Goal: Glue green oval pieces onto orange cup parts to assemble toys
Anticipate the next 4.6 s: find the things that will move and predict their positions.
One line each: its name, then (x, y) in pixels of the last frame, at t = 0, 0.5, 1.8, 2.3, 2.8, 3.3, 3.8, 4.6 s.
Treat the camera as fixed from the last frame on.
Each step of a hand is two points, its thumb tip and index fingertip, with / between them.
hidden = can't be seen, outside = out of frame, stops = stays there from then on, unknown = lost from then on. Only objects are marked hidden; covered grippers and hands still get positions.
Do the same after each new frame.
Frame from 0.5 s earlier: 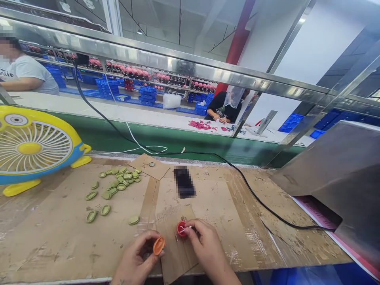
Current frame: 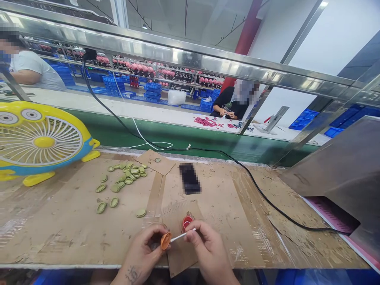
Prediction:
orange cup-shaped toy body: (165, 241) (166, 242) (167, 235) (165, 228) (162, 225) (164, 235) (163, 237) (159, 232)
white glue swab: (181, 235) (179, 236) (178, 232) (195, 218) (195, 220) (179, 230) (177, 230) (192, 221)
left hand: (168, 242)/(167, 238) (170, 243)/(168, 239) (167, 237)/(167, 234) (161, 229)/(163, 219) (157, 224)/(160, 214) (168, 239)/(169, 229) (167, 241)/(169, 229) (162, 233)/(162, 227)
right hand: (189, 229)/(185, 236) (184, 230)/(181, 239) (185, 225)/(182, 233) (199, 216)/(195, 223) (199, 217)/(195, 222) (186, 225)/(181, 232) (185, 225)/(181, 234) (195, 217)/(192, 223)

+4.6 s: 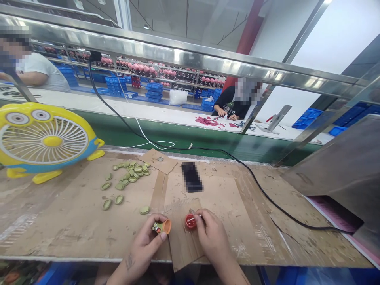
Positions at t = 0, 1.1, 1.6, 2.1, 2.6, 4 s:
orange cup-shaped toy body: (163, 227) (164, 233) (145, 249) outside (135, 258) (155, 279)
green oval piece: (145, 210) (145, 210) (145, 210) (146, 226) (150, 261) (170, 267)
left hand: (165, 229)/(166, 223) (166, 233)/(167, 231) (144, 254)/(152, 240) outside/(114, 278) (141, 270)/(147, 241) outside/(163, 260)
right hand: (198, 214)/(194, 219) (201, 209)/(199, 215) (158, 205)/(156, 201) (138, 222)/(147, 219) outside/(149, 250) (172, 284)/(166, 255)

